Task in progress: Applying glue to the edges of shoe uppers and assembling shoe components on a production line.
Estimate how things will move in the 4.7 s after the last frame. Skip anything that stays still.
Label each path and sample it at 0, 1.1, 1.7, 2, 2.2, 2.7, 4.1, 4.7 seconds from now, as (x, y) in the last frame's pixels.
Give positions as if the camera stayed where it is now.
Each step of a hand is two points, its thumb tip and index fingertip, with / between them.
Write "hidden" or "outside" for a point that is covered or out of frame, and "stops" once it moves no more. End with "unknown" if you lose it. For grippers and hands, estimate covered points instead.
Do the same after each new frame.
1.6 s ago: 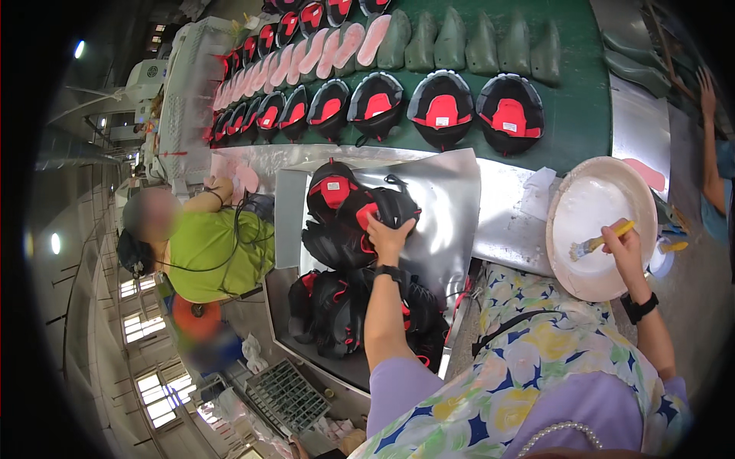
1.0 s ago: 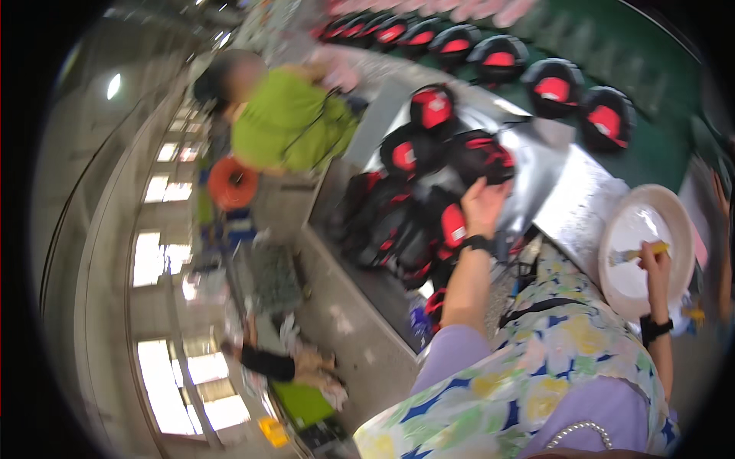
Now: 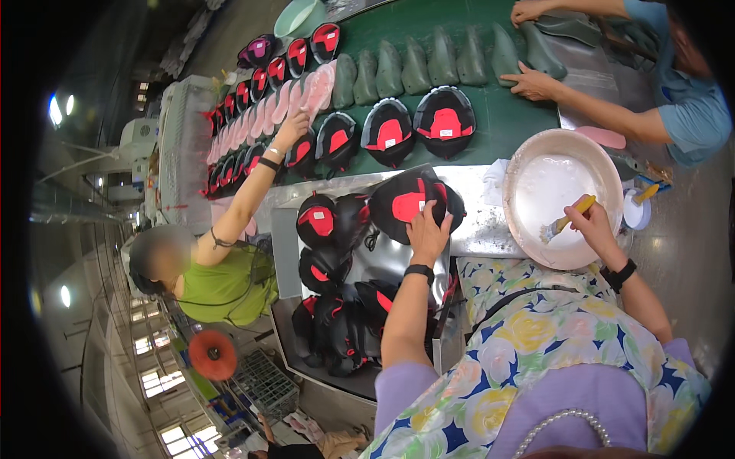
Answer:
yellow-handled glue brush: (568, 217) (564, 216) (546, 185) (557, 204) (583, 188) (614, 176) (593, 195) (573, 171)
black shoe upper with red lining: (413, 204) (406, 222) (356, 229) (396, 237) (465, 231) (553, 204) (537, 244) (513, 225)
left hand: (450, 219)/(435, 202) (405, 261)/(413, 237) (347, 248)/(304, 225) (382, 243)/(356, 220) (441, 231)/(429, 213) (534, 196)/(526, 178) (520, 234)/(523, 225) (486, 205)/(485, 194)
right hand: (568, 211)/(572, 214) (562, 210)/(566, 214) (540, 188)/(545, 186) (555, 219)/(558, 211) (579, 195)/(581, 188) (610, 184)/(612, 181) (589, 211)/(594, 198) (570, 185)/(570, 179)

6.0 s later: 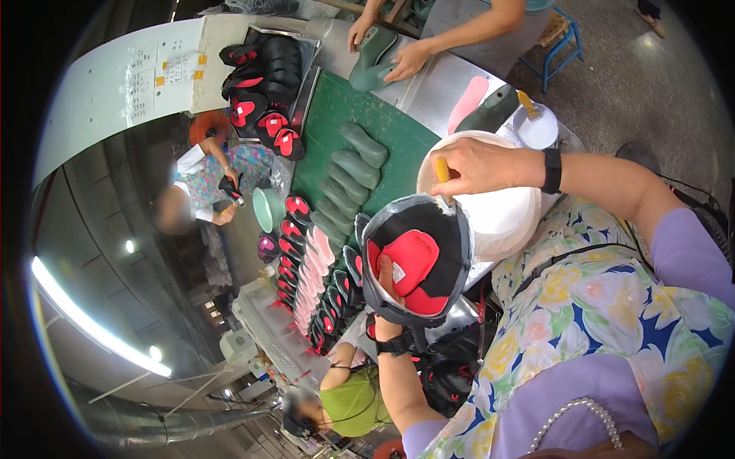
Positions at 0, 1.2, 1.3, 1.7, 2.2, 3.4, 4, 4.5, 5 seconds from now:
yellow-handled glue brush: (443, 180) (488, 202) (487, 204) (488, 179) (488, 216) (444, 184) (431, 186) (413, 229) (442, 190)
black shoe upper with red lining: (416, 259) (381, 219) (377, 223) stops
black shoe upper with red lining: (405, 292) (405, 292) (405, 292) (418, 288) (396, 313) (405, 231) (408, 256) (455, 261) (439, 269)
left hand: (386, 258)/(380, 243) (398, 230)/(379, 223) (398, 238)/(377, 230) (438, 296)/(435, 278) (379, 323)/(377, 309) (398, 239)/(367, 232) (390, 255)/(390, 242) (438, 247)/(422, 222) (426, 262)/(416, 243)
right hand: (439, 195)/(449, 180) (480, 201)/(490, 199) (480, 202)/(490, 199) (480, 179)/(490, 175) (491, 224)/(489, 213) (435, 194)/(446, 183) (428, 200)/(435, 185) (422, 242)/(419, 231) (442, 199)/(448, 189)

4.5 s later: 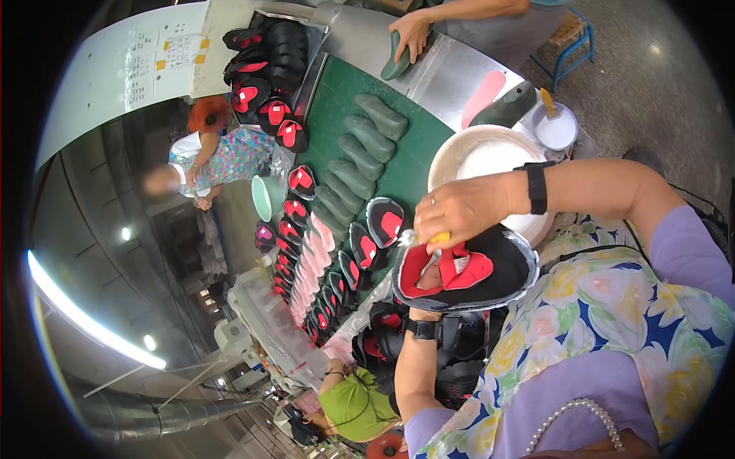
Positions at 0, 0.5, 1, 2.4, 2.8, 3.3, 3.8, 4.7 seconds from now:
yellow-handled glue brush: (427, 239) (455, 197) (467, 173) (492, 183) (521, 187) (492, 200) (502, 205) (474, 187)
black shoe upper with red lining: (465, 270) (446, 274) (442, 276) (397, 236) (394, 193) (390, 206) stops
black shoe upper with red lining: hidden hidden hidden hidden (412, 289) (410, 292) (414, 275) (416, 263)
left hand: (448, 255)/(433, 228) (433, 266)/(424, 246) (423, 269)/(416, 244) (402, 252)/(393, 245) (416, 202)/(390, 203) (418, 279)/(407, 288) (441, 276)/(438, 268) (419, 277)/(405, 262)
right hand: (435, 252)/(433, 240) (455, 207)/(461, 196) (468, 184)/(468, 173) (492, 185)/(496, 177) (519, 185)/(522, 182) (492, 195)/(494, 191) (501, 202)/(503, 196) (475, 189)/(481, 182)

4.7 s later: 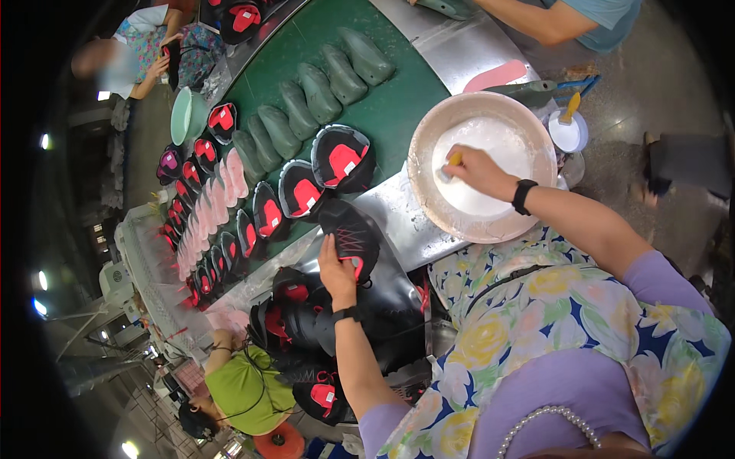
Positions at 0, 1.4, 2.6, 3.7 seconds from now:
yellow-handled glue brush: (450, 166) (502, 141) (483, 171) (494, 148)
black shoe upper with red lining: (349, 239) (436, 190) (449, 249) (436, 227)
left hand: (344, 257)/(331, 235) (399, 212)/(371, 204) (424, 238)/(417, 223) (399, 238)/(398, 217)
right hand: (451, 168)/(459, 163) (496, 141)/(497, 140) (486, 194)/(484, 178) (496, 159)/(491, 149)

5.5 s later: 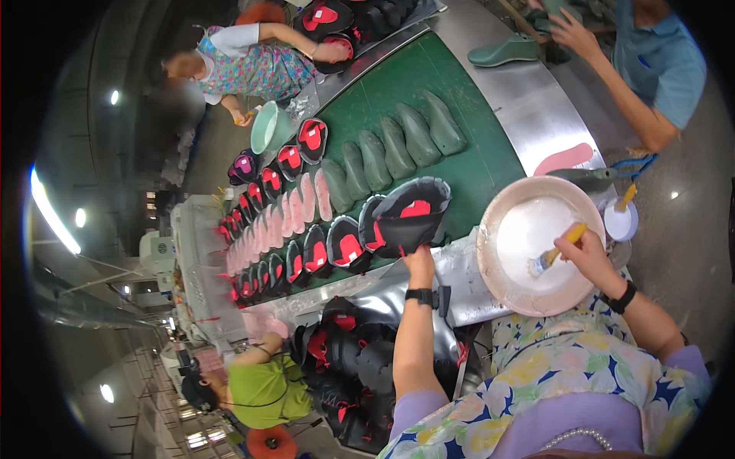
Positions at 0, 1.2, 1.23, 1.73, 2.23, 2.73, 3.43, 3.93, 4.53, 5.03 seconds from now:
yellow-handled glue brush: (557, 249) (549, 262) (551, 262) (562, 266) (564, 268) (545, 269) (547, 224) (535, 257) (556, 224) (548, 243)
black shoe upper with red lining: hidden (391, 378) (391, 378) (411, 357) (413, 309) (414, 299) (400, 305) (402, 321) (472, 273) (513, 267)
stack of black shoe uppers: hidden (374, 362) (374, 362) (403, 331) (379, 288) (382, 280) stops
left hand: (410, 246)/(401, 235) (406, 404)/(362, 392) (402, 396)/(356, 390) (414, 361)/(390, 340) (422, 332)/(415, 306) (428, 328)/(425, 308) (386, 338)/(382, 317) (388, 348)/(376, 330) (445, 283)/(441, 265) (500, 290)/(477, 264)
right hand: (550, 246)/(555, 247) (548, 256)/(553, 253) (550, 256)/(555, 253) (561, 262)/(567, 259) (563, 264)/(568, 260) (541, 270)/(548, 268) (540, 226)/(547, 226) (533, 269)/(534, 260) (552, 235)/(555, 223) (542, 246)/(546, 242)

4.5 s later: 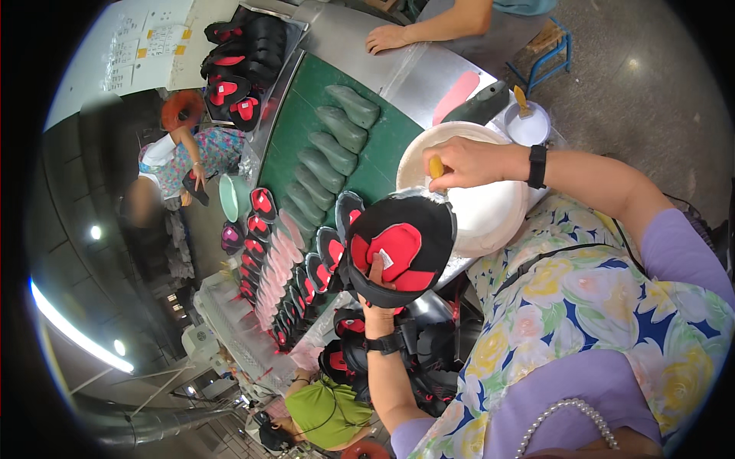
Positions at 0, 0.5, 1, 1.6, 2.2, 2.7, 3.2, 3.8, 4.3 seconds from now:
yellow-handled glue brush: (436, 177) (438, 198) (431, 189) (413, 215) (451, 182) (442, 195) (447, 192) (457, 179) (482, 185)
black shoe upper with red lining: (401, 248) (403, 238) (393, 255) (431, 257) (425, 269) (424, 254) (387, 252) (366, 252) (371, 193)
left hand: (381, 266)/(373, 252) (404, 260)/(368, 249) (380, 274)/(367, 259) (417, 268)/(416, 252) (396, 273)/(391, 263) (397, 254)/(389, 240) (363, 270)/(357, 262) (379, 268)/(363, 262) (400, 192)/(398, 190)
right hand: (435, 190)/(437, 176) (428, 205)/(440, 196) (430, 201)/(432, 189) (422, 229)/(418, 216) (459, 190)/(454, 182) (449, 207)/(447, 198) (450, 207)/(446, 196) (459, 181)/(459, 172) (490, 174)/(490, 168)

